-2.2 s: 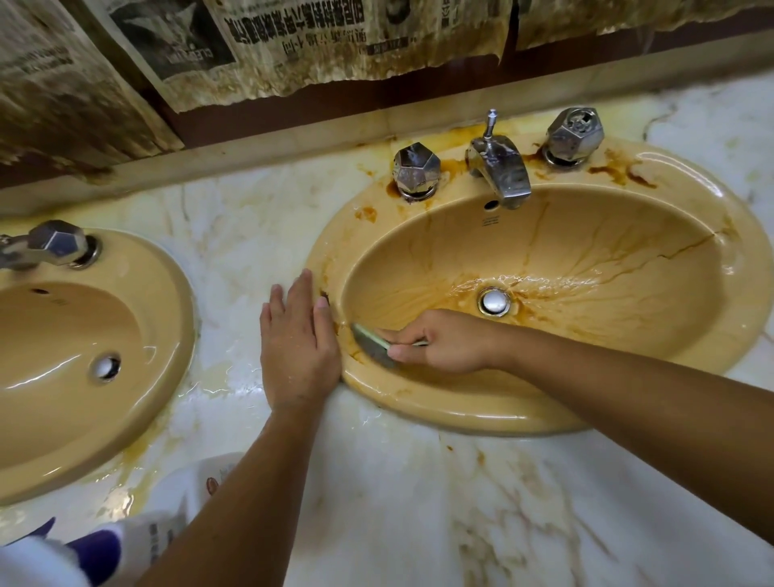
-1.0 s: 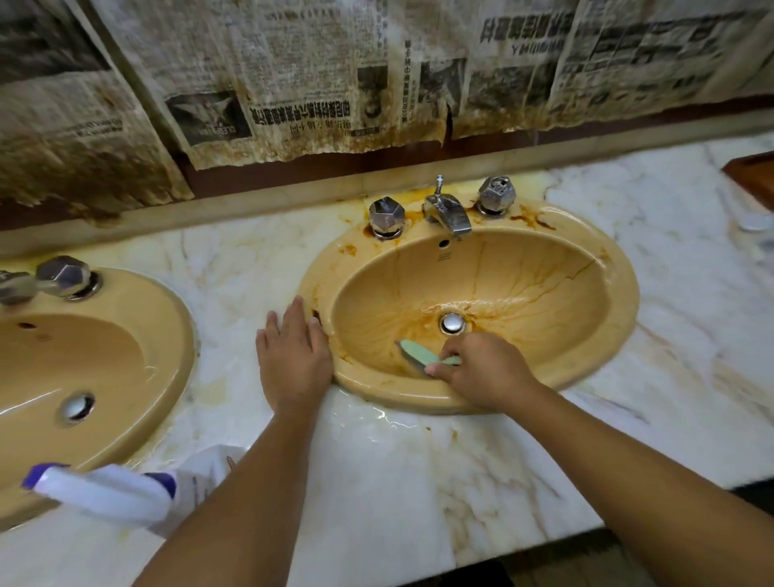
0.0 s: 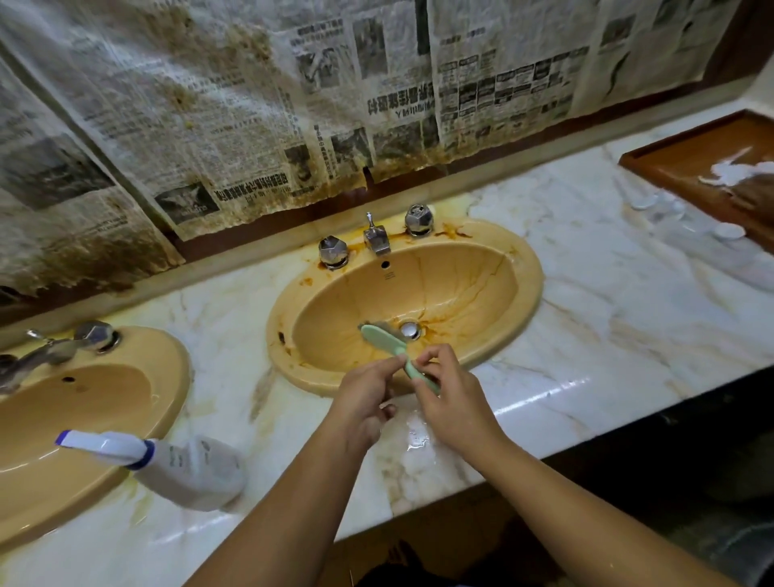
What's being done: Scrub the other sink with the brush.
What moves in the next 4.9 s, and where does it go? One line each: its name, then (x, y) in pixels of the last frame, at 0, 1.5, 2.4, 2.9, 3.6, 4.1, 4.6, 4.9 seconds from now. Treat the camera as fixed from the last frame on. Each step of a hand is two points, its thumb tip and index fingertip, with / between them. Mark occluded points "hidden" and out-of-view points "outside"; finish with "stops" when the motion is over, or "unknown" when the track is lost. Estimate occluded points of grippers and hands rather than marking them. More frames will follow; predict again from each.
light green scrub brush: (397, 351) (410, 359) (381, 352) (414, 333) (424, 331) (427, 340) (443, 346) (405, 348)
left hand: (409, 361)/(405, 366) (403, 361)/(386, 371) (375, 355)/(356, 355) (409, 338)/(400, 341) (421, 339)/(412, 341) (424, 346)/(408, 355) (436, 352)/(414, 358) (403, 357)/(383, 360)
right hand: (418, 377)/(421, 364) (424, 359)/(461, 342) (423, 358)/(459, 340) (424, 357)/(459, 338) (426, 359)/(464, 336) (466, 348)/(498, 323) stops

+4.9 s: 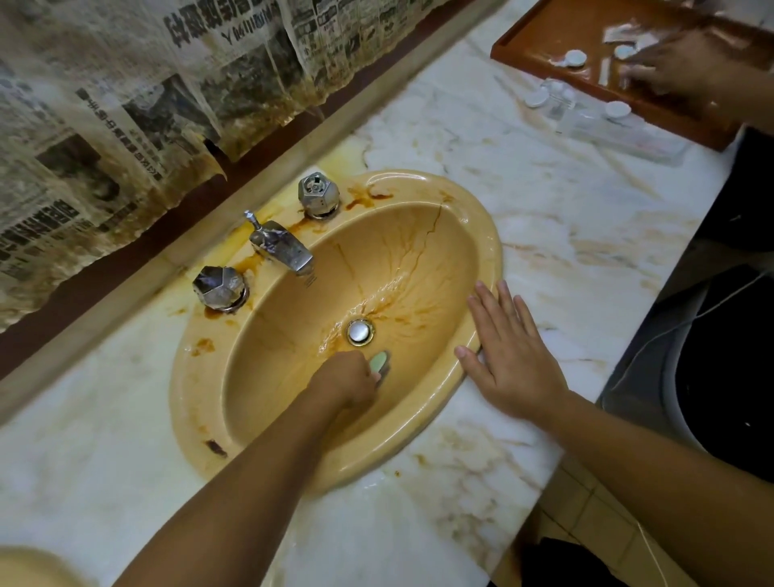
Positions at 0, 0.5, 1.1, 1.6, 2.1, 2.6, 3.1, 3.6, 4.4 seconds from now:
light green scrub brush: (377, 363) (437, 316) (410, 329) (393, 339) (399, 343) (424, 301) (457, 270) (455, 290) (442, 297)
left hand: (380, 374)/(360, 391) (438, 323)/(421, 349) (413, 334)/(398, 354) (396, 346)/(380, 367) (406, 342)/(387, 362) (429, 310)/(422, 331) (460, 279)/(459, 307) (453, 297)/(441, 327) (443, 301)/(441, 328)
right hand: (461, 343)/(475, 295) (461, 343)/(474, 294) (459, 343)/(473, 294) (464, 338)/(474, 292) (489, 323)/(497, 280) (507, 283)/(504, 240) stops

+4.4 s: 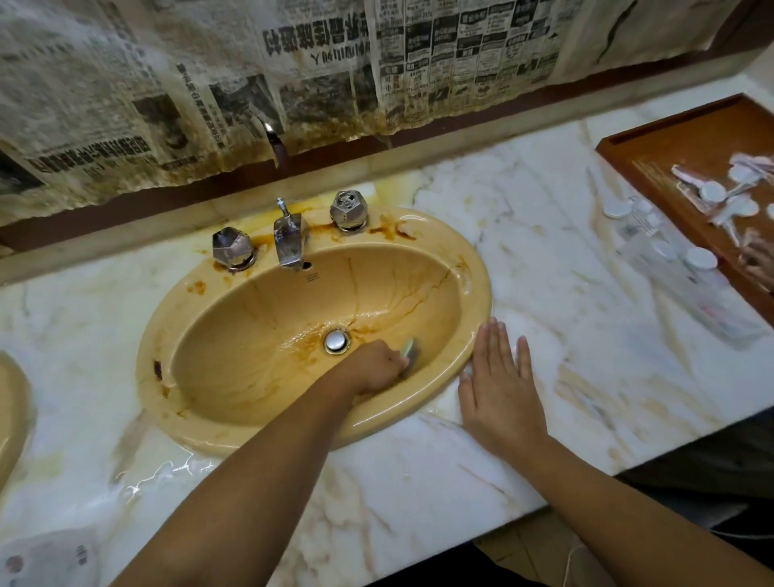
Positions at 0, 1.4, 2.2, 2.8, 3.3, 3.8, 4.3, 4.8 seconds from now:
light green scrub brush: (408, 351) (410, 330) (423, 293) (418, 318) (413, 303) (427, 275) (393, 273) (402, 283)
left hand: (406, 355)/(390, 378) (414, 331)/(409, 355) (425, 299)/(429, 324) (422, 319)/(421, 345) (420, 300)/(424, 327) (431, 276)/(447, 300) (398, 271)/(408, 284) (405, 282)/(419, 303)
right hand: (470, 370)/(488, 329) (493, 264)/(476, 235) (462, 227)/(447, 208) (430, 208)/(410, 193) (408, 203)/(390, 190) stops

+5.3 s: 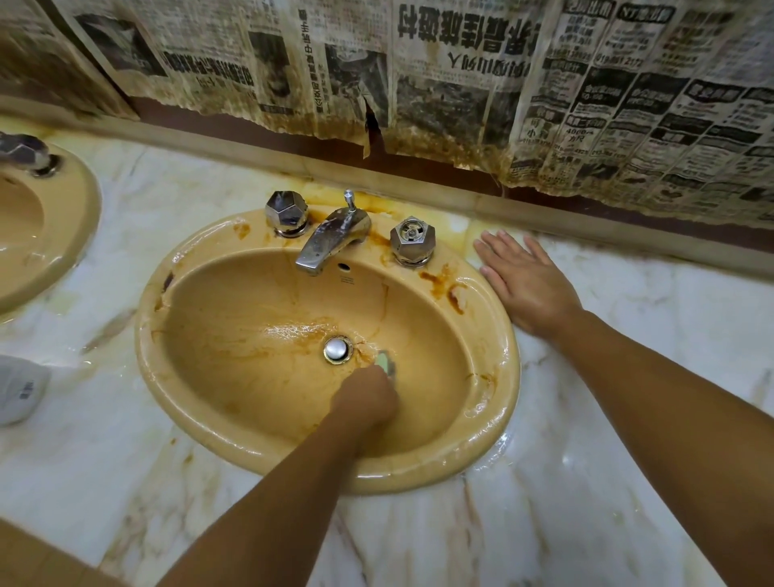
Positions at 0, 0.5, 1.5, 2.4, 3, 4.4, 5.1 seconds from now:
light green scrub brush: (382, 364) (426, 359) (388, 327) (394, 329) (377, 291) (423, 395) (365, 300)
left hand: (390, 374)/(381, 383) (432, 365)/(429, 386) (395, 327)/(396, 340) (400, 333)/(401, 354) (387, 294)/(400, 312) (423, 400)/(413, 424) (376, 301)/(374, 304)
right hand: (487, 266)/(480, 240) (488, 266)/(480, 240) (489, 266)/(479, 241) (489, 266)/(479, 241) (489, 266)/(480, 240) (471, 299)/(472, 263) (439, 232)/(423, 213)

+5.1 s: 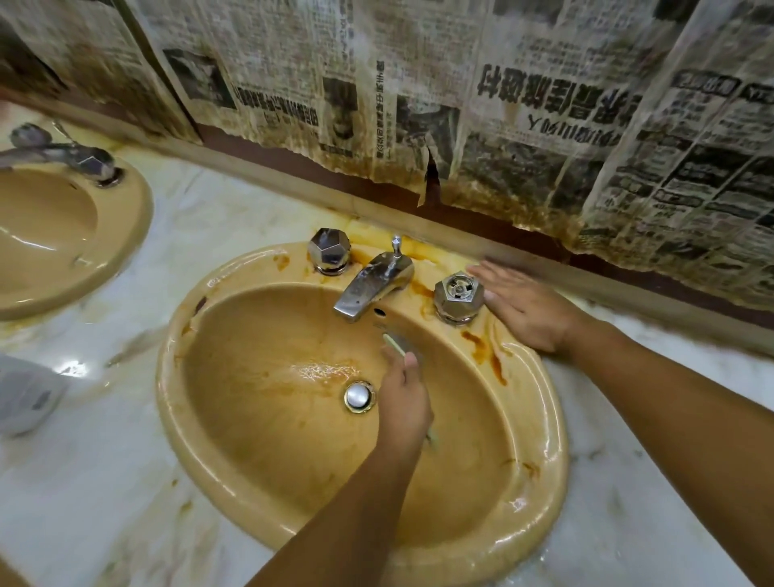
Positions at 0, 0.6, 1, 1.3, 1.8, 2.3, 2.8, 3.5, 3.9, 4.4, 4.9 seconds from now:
light green scrub brush: (397, 349) (385, 341) (377, 330) (390, 366) (375, 321) (372, 363) (343, 327) (319, 329) (369, 325) (354, 335) (376, 369)
left hand: (409, 353)/(404, 353) (395, 344)/(405, 351) (388, 336)/(395, 339) (400, 363)/(412, 373) (388, 323)/(390, 330) (383, 359)/(385, 370) (352, 334)/(341, 333) (328, 334)/(299, 336) (373, 334)/(364, 329) (364, 343)/(355, 346) (383, 372)/(364, 362)

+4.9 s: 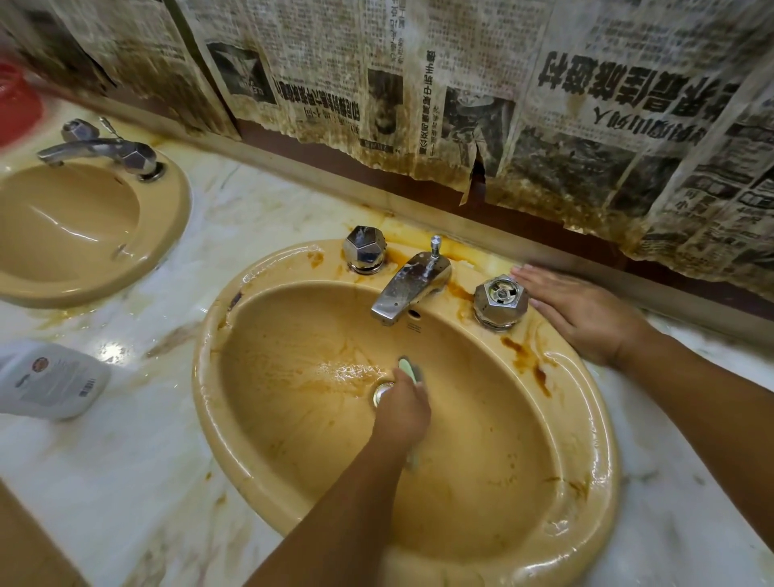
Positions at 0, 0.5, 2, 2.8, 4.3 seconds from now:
light green scrub brush: (408, 372) (428, 385) (483, 549) (434, 517) (543, 333)
left hand: (415, 376)/(394, 364) (436, 400)/(415, 383) (470, 564)/(489, 539) (423, 540)/(454, 475) (529, 350)/(544, 322)
right hand: (534, 299)/(514, 271) (534, 298)/(514, 272) (578, 481)/(604, 437) (500, 557)/(556, 517) (618, 369)/(593, 330)

